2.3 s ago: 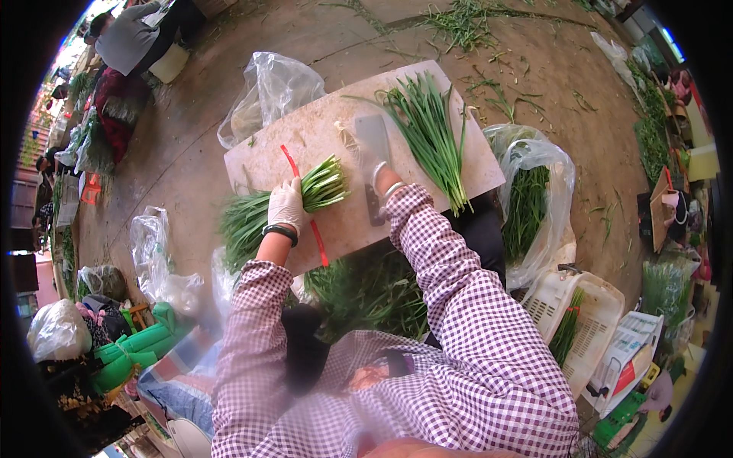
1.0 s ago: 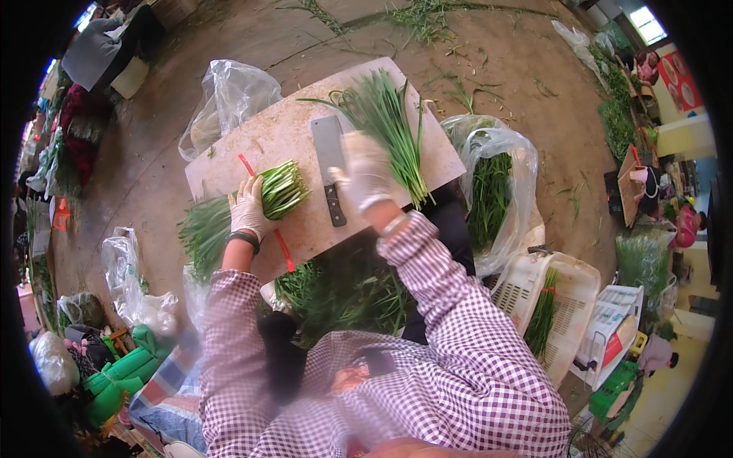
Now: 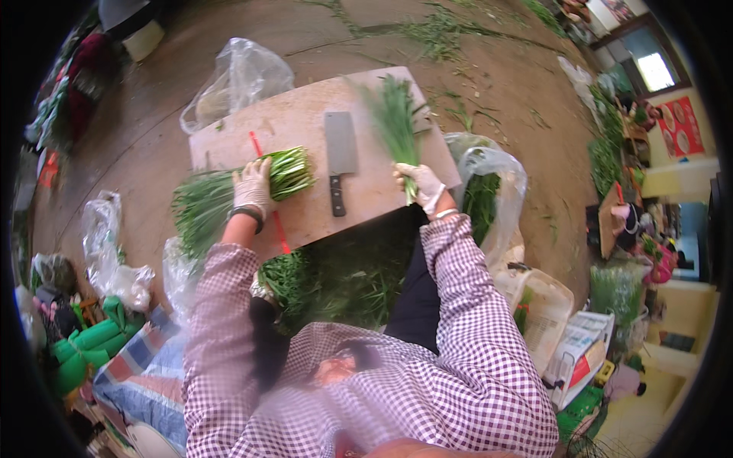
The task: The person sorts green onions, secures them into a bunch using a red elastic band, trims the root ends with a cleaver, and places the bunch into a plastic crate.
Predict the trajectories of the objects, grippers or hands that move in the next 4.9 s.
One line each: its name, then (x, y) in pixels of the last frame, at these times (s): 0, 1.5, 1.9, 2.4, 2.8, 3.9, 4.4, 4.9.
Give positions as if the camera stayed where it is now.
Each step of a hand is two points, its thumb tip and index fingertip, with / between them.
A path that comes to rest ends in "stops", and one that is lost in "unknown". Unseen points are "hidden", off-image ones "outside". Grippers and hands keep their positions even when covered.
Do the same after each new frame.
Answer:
left hand: (278, 199)/(269, 157) (291, 181)/(278, 167) (288, 193)/(275, 176) (204, 256)/(191, 243) (277, 207)/(262, 151) (277, 205)/(266, 160) stops
right hand: (403, 164)/(399, 166) (284, 166)/(268, 148) (291, 168)/(277, 148) (285, 164)/(281, 157) (280, 163)/(279, 161) (327, 137)/(315, 129) (283, 191)/(283, 159) (303, 166)/(305, 157)

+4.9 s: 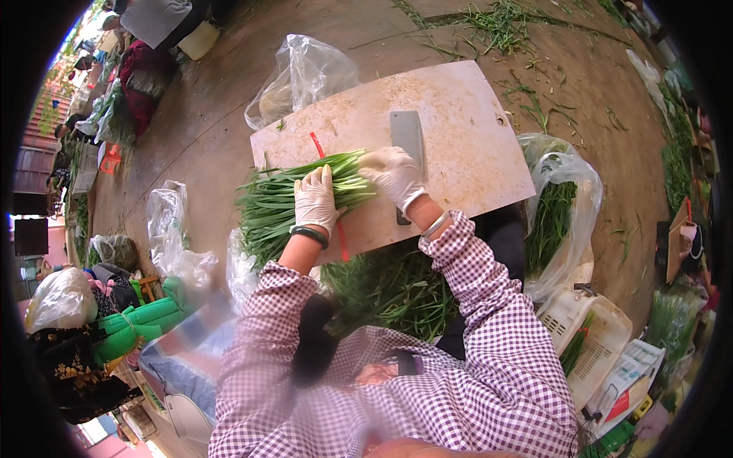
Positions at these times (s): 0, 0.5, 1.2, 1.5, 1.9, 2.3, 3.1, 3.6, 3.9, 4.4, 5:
right hand: (362, 171)/(365, 162) (362, 174)/(365, 170) (362, 166)/(362, 161) (369, 156)/(366, 151) (349, 181)/(348, 169) (350, 189)/(346, 172) (348, 202)/(340, 166) (362, 153)/(364, 134) (367, 163)/(365, 136) (341, 171)/(335, 148) (350, 187)/(338, 164)

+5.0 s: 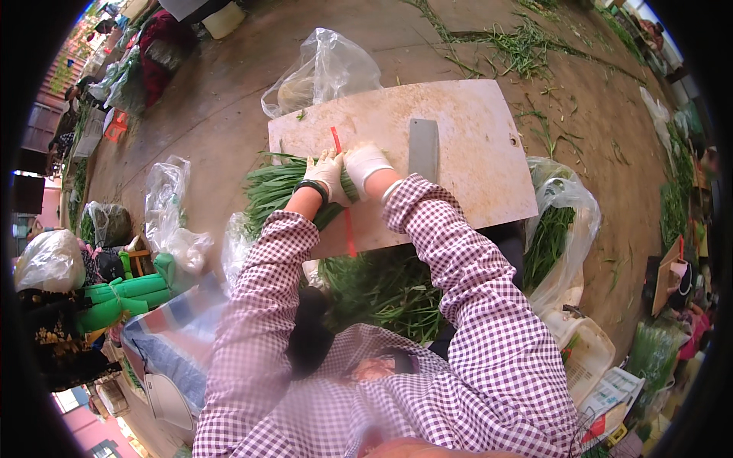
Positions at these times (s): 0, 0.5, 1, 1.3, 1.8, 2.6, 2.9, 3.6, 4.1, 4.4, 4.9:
red band: (347, 208) (347, 208) (349, 189) (346, 190) (338, 188) (339, 184) stops
left hand: (349, 207)/(342, 152) (353, 196)/(344, 166) (354, 196)/(346, 164) (351, 196)/(345, 163) (359, 194)/(347, 160) (353, 196)/(348, 163) (360, 202)/(346, 163) (356, 196)/(341, 160) (345, 180)/(342, 175) (344, 166)/(343, 166) (341, 165)/(338, 166)
right hand: (365, 185)/(356, 161) (359, 176)/(361, 170) (345, 141)/(350, 132) (344, 140)/(347, 137) (357, 204)/(351, 197) (339, 190)/(335, 187) (357, 178)/(353, 167) (357, 194)/(351, 188) (355, 190)/(352, 185) (353, 190)/(351, 183) (360, 170)/(357, 149)

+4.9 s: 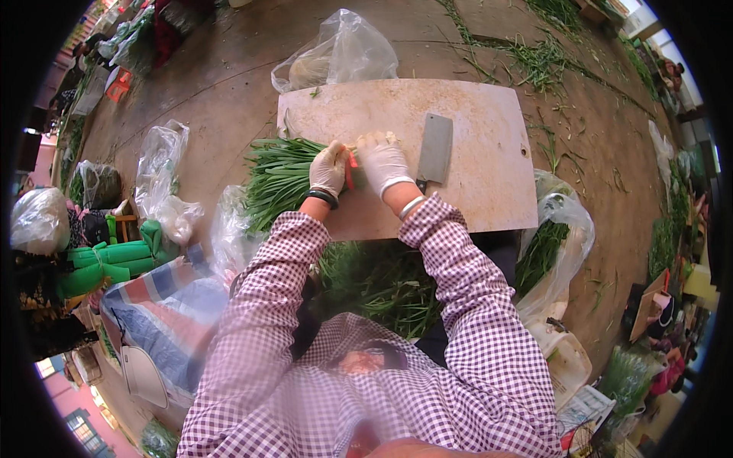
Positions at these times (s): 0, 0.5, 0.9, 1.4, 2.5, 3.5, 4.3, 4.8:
red band: (349, 169) (350, 173) (349, 141) (357, 164) (347, 157) (353, 163) (356, 169) (357, 168)
left hand: (346, 151)/(342, 152) (347, 162)/(344, 162) (367, 177)/(365, 176) (355, 147)/(349, 148) (348, 149)/(345, 150) (350, 144)/(347, 143) (353, 138)/(351, 135) (356, 136)/(354, 133)
right hand: (364, 159)/(364, 137) (366, 153)/(365, 150) (362, 149)/(360, 144) (360, 154)/(360, 150) (356, 161)/(360, 148) (359, 147)/(361, 146) (353, 152)/(353, 152) (351, 162)/(350, 161)

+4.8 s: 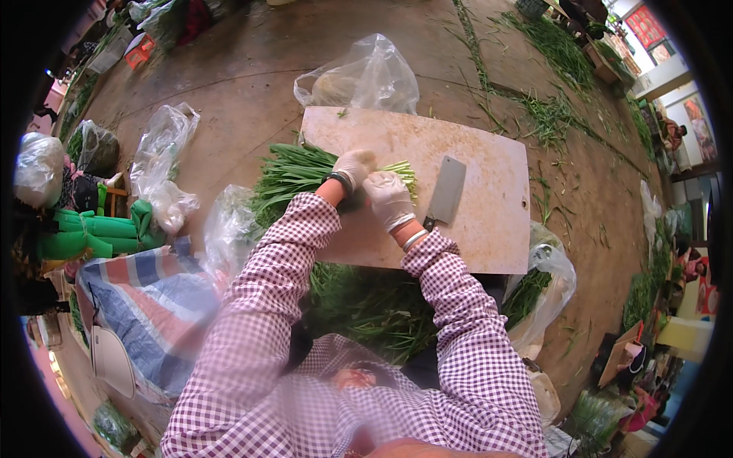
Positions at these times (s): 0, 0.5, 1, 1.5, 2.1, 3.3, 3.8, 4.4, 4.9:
large bunch of green onions: (328, 180) (329, 180) (332, 186) (332, 184) (322, 186) (317, 182) (316, 189) (331, 191) (328, 190)
left hand: (374, 163)/(372, 160) (374, 168)/(371, 167) (377, 171)/(372, 171) (376, 170)/(374, 169) (376, 169)/(376, 166) (380, 186)/(384, 182) (361, 156)/(357, 151) (394, 199)/(377, 196) (378, 195)/(376, 198)
right hand: (370, 189)/(370, 188) (372, 198)/(371, 192) (380, 211)/(390, 168) (378, 199)/(379, 178) (377, 189)/(378, 178) (348, 203)/(343, 194) (361, 183)/(364, 182) (374, 182)/(378, 175) (382, 176)/(385, 175)

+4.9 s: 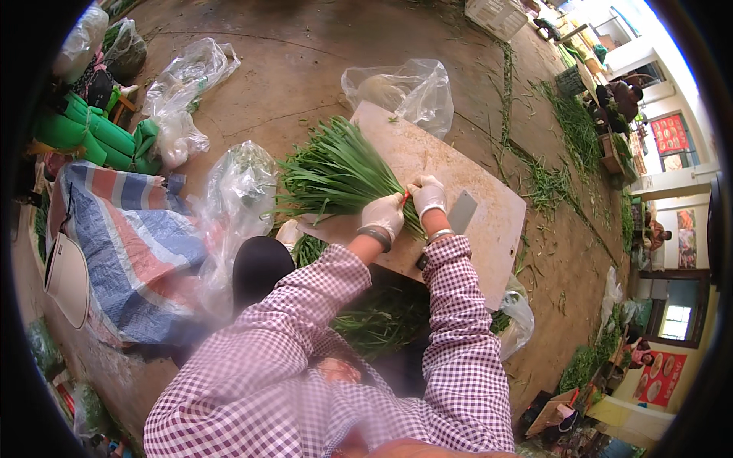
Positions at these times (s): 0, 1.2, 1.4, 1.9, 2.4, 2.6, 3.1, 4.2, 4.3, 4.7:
large bunch of green onions: (359, 181) (356, 183) (353, 179) (364, 187) (385, 254) (392, 278) (398, 293) (395, 287) (397, 285) (391, 289)
red band: (405, 198) (407, 201) (402, 203) (402, 212) (376, 313) (370, 333) (367, 342) (366, 333) stops
left hand: (407, 202)/(402, 204) (402, 202)/(399, 200) (395, 198)/(392, 197) (387, 216)/(376, 219) (390, 257)/(389, 251) (395, 282)/(392, 273) (393, 282)/(386, 283) (384, 273)/(380, 275) (384, 269)/(382, 274) (385, 271)/(384, 281)
right hand: (410, 187)/(412, 187) (414, 192)/(418, 193) (409, 197)/(420, 192) (392, 233)/(412, 214) (395, 309)/(408, 312) (419, 294)/(427, 284) (421, 290)/(423, 289) (397, 305)/(403, 292) (405, 298)/(411, 289) (411, 291)/(416, 287)

